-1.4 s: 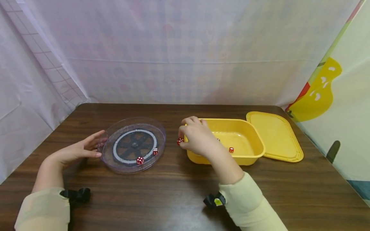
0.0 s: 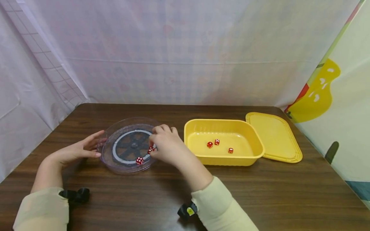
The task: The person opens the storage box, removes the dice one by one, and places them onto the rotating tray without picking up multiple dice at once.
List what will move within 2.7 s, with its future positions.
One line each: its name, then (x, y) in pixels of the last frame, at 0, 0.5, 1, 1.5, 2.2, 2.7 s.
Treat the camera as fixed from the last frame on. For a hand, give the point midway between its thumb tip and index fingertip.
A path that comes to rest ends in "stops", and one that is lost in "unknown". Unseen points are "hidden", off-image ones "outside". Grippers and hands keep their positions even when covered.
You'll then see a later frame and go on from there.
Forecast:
right hand: (158, 150) (155, 153) (155, 152) (158, 150) (166, 148) (175, 144)

